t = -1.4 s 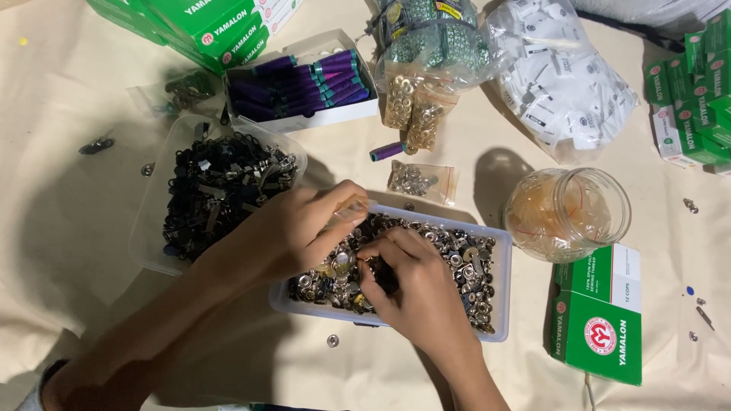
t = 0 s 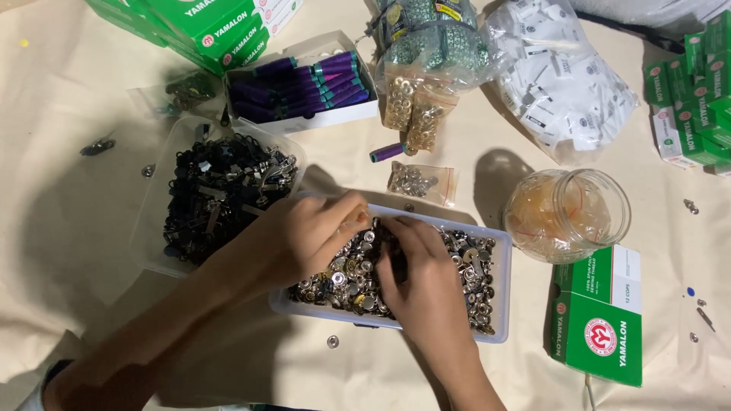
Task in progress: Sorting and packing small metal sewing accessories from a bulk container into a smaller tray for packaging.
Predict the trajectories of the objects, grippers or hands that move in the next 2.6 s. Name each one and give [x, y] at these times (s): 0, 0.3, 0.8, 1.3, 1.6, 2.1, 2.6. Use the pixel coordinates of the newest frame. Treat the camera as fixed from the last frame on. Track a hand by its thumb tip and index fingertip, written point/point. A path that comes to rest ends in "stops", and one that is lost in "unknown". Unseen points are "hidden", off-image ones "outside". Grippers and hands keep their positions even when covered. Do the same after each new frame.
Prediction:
small clear zip bag: [354, 219] [354, 228] [358, 226] [347, 229] [350, 225] [354, 219] [351, 257]
left hand: [362, 226]/[354, 227] [363, 232]/[347, 244] [367, 233]/[373, 230] [364, 240]/[366, 235] [366, 235]/[367, 228] [360, 226]/[367, 218] [366, 288]/[363, 256]
right hand: [384, 250]/[384, 218] [371, 256]/[366, 238] [382, 248]/[382, 235] [380, 252]/[377, 238] [383, 253]/[377, 239] [408, 241]/[386, 234] [374, 297]/[382, 253]

